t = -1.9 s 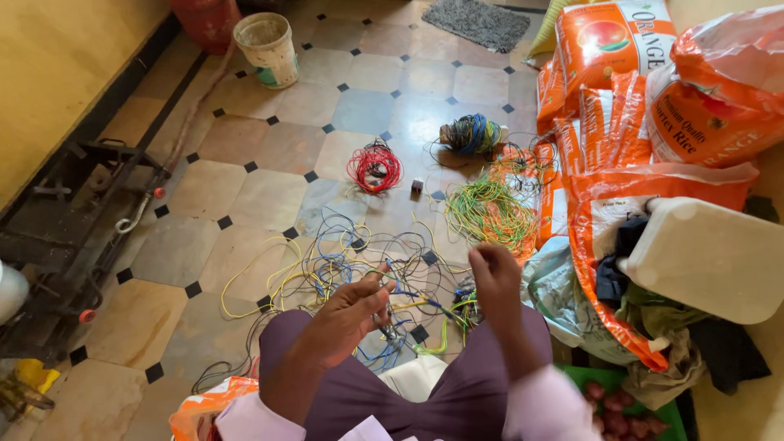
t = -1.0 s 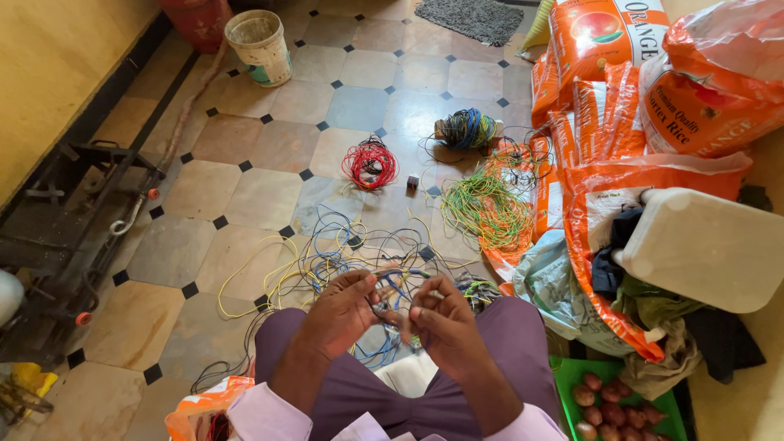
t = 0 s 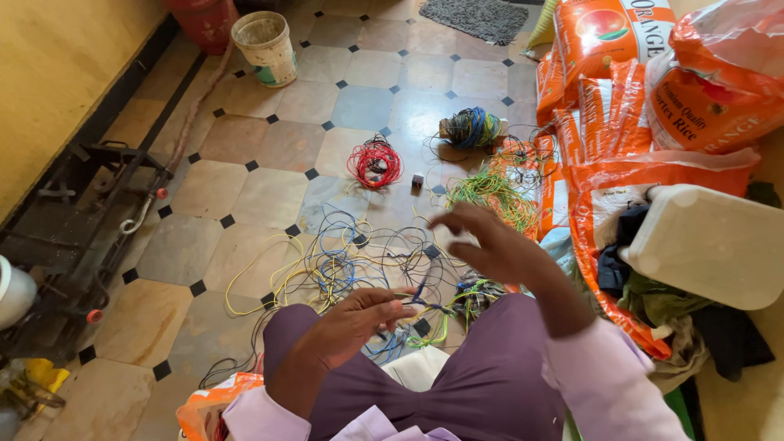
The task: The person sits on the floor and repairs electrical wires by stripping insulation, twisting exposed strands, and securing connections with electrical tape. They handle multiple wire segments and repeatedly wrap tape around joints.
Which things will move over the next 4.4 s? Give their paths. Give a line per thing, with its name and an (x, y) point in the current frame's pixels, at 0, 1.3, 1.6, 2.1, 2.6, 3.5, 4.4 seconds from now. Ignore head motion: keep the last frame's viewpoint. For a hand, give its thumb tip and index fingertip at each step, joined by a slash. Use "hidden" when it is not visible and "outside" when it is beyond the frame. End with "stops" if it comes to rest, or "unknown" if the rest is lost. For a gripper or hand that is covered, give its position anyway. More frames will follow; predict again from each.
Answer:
black and yellow spliced wire with blue tape: (407, 304) (403, 306) (404, 298) (408, 301) (436, 341) (414, 306) (410, 298)
left hand: (398, 308)/(414, 298) (388, 290)/(396, 294) (376, 282)/(382, 284) (391, 307)/(405, 305) (419, 376)/(409, 391) (403, 320)/(409, 337) (387, 310)/(397, 306)
right hand: (450, 249)/(435, 232) (416, 312)/(413, 294) (425, 310)/(417, 311) (478, 284)/(471, 276) (423, 255)/(415, 233) (422, 350)/(421, 345) (443, 321)/(441, 320)

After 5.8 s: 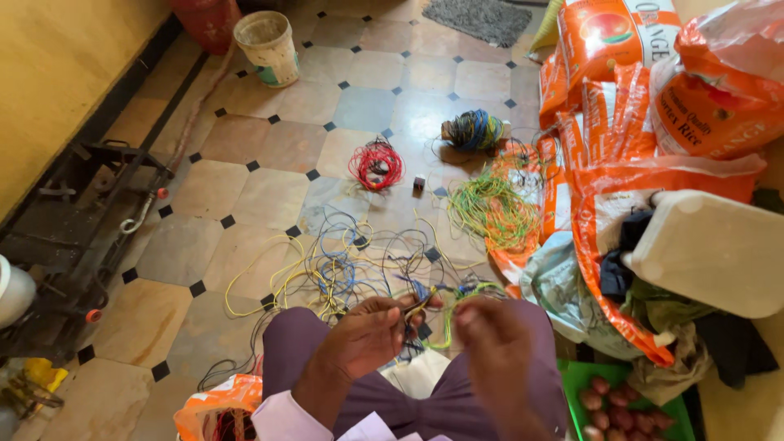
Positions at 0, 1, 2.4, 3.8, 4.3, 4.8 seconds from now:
left hand: (391, 311)/(404, 310) (399, 305)/(406, 309) (407, 328)/(427, 321) (398, 310)/(411, 306) (406, 313)/(423, 309) (409, 317)/(418, 309)
right hand: (466, 312)/(461, 303) (433, 319)/(426, 318) (479, 237)/(475, 224) (457, 305)/(462, 282) (426, 324)/(429, 293) (444, 319)/(450, 297)

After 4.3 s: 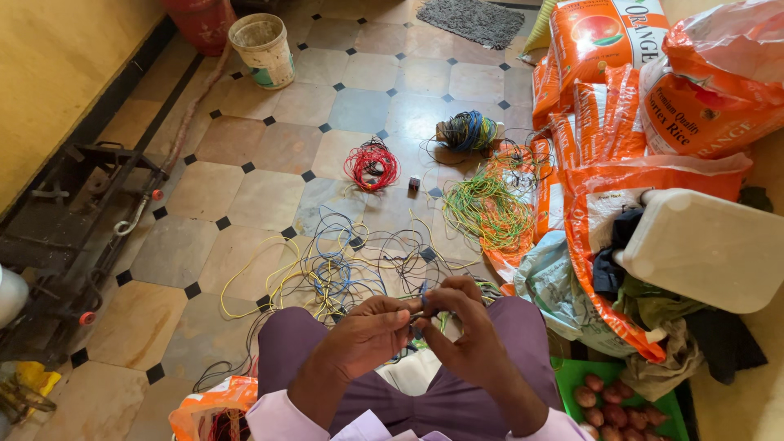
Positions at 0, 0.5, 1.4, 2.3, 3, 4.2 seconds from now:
black and yellow spliced wire with blue tape: (416, 314) (418, 300) (435, 323) (437, 322) (439, 314) (420, 320)
left hand: (401, 313)/(417, 309) (404, 317)/(412, 309) (408, 328)/(417, 327) (418, 330)/(432, 336) (408, 329)/(428, 327) (382, 315)/(398, 320)
right hand: (421, 325)/(423, 293) (438, 320)/(445, 298) (455, 337)/(463, 327) (494, 288)/(494, 286) (508, 246)/(511, 254) (445, 297)/(448, 293)

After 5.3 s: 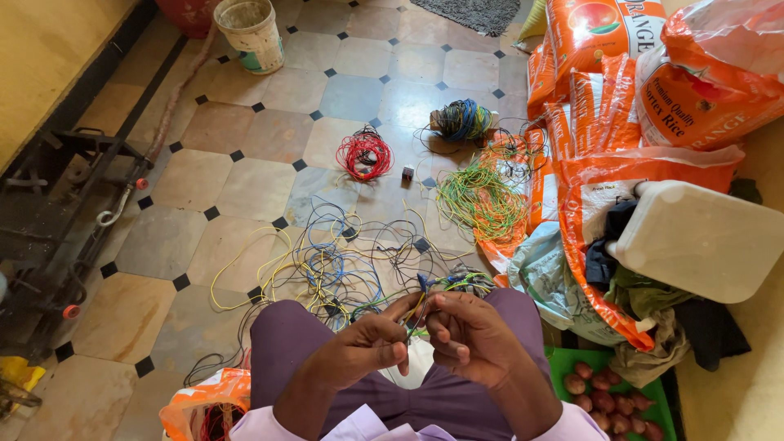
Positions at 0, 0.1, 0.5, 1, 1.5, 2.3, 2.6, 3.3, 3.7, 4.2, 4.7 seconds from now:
black and yellow spliced wire with blue tape: (416, 309) (416, 309) (414, 311) (416, 316) (415, 309) (394, 318) (391, 284) (418, 275) (416, 270) (418, 270) (419, 278)
left hand: (402, 353)/(401, 373) (399, 353)/(399, 374) (379, 329)/(391, 337) (381, 325)/(395, 337) (389, 321)/(410, 312) (369, 323)/(358, 350) (293, 271)/(302, 291) (402, 289)/(410, 275) (391, 288)/(399, 280) (399, 283)/(404, 280) (402, 286)/(405, 283)
right hand: (443, 297)/(430, 311) (444, 300)/(432, 312) (438, 317)/(439, 305) (443, 311)/(435, 281) (444, 304)/(435, 299) (462, 291)/(452, 279) (481, 265)/(474, 257) (480, 264)/(450, 250) (490, 247)/(478, 238) (510, 226)/(518, 206) (457, 291)/(455, 284)

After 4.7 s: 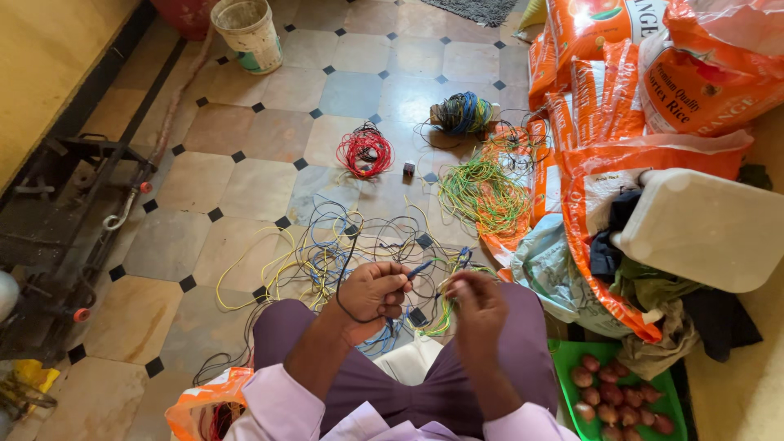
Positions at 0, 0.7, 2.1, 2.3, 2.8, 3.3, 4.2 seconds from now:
black and yellow spliced wire with blue tape: (420, 269) (430, 285) (430, 295) (428, 297) (420, 287) (428, 294) (426, 303)
left hand: (404, 278)/(407, 275) (414, 292)/(420, 289) (415, 298)/(414, 302) (418, 298)/(419, 308) (370, 265)/(383, 238) (417, 299)/(417, 277) (411, 292)/(403, 288)
right hand: (459, 282)/(457, 275) (440, 297)/(455, 285) (440, 303)/(449, 289) (439, 299)/(443, 287) (435, 295)/(438, 295) (447, 299)/(444, 304) (448, 310)/(439, 294)

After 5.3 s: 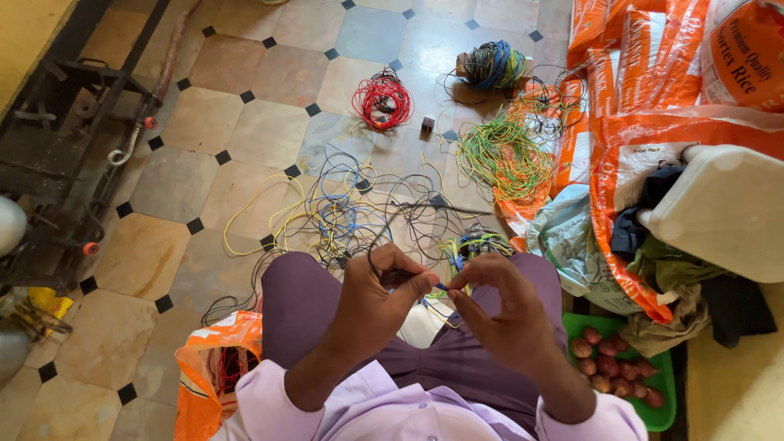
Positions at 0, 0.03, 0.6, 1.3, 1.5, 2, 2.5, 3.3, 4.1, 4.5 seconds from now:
black and yellow spliced wire with blue tape: (440, 287) (440, 287) (443, 292) (435, 286) (431, 283) (433, 281) (426, 275) (421, 264) (418, 285) (426, 275)
left hand: (433, 278)/(421, 278) (434, 279)/(421, 279) (442, 287)/(431, 286) (423, 275)/(414, 272) (422, 271)/(411, 269) (428, 279)/(421, 277) (416, 274)/(413, 270) (413, 247)/(401, 253) (419, 293)/(425, 292) (414, 266)/(409, 266)
right hand: (455, 295)/(465, 271) (455, 295)/(467, 269) (454, 292)/(464, 275) (473, 255)/(468, 243) (447, 289)/(437, 279) (435, 273)/(431, 276) (423, 248)/(414, 255) (431, 273)/(432, 266) (424, 278)/(410, 281) (468, 214)/(473, 198)

